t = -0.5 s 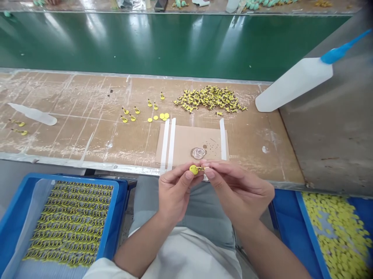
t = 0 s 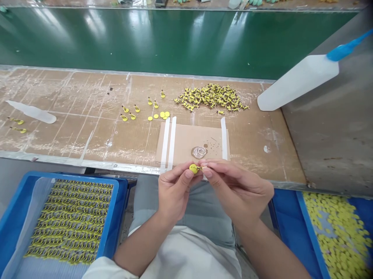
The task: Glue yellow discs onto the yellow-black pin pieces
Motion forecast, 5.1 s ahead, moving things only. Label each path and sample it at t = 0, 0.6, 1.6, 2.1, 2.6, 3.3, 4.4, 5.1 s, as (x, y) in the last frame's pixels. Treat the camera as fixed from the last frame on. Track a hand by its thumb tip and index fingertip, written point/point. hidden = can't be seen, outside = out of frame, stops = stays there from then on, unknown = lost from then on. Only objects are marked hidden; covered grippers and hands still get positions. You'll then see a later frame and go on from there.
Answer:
yellow disc: (194, 168) (192, 168) (193, 167) (191, 170) (192, 170) (188, 173) (191, 186) (196, 213)
yellow-black pin piece: (199, 168) (198, 168) (197, 167) (195, 170) (195, 171) (191, 170) (193, 180) (201, 202)
left hand: (191, 169)/(190, 162) (191, 169)/(190, 163) (192, 168)/(189, 162) (192, 174)/(189, 165) (192, 176)/(189, 167) (188, 171)/(187, 169) (194, 190)/(186, 180) (202, 231)/(168, 164)
right hand: (205, 171)/(210, 166) (204, 171)/(208, 167) (203, 170)/(206, 167) (200, 172)/(203, 167) (201, 175)/(201, 171) (195, 170)/(194, 167) (197, 183)/(196, 176) (202, 208)/(202, 193)

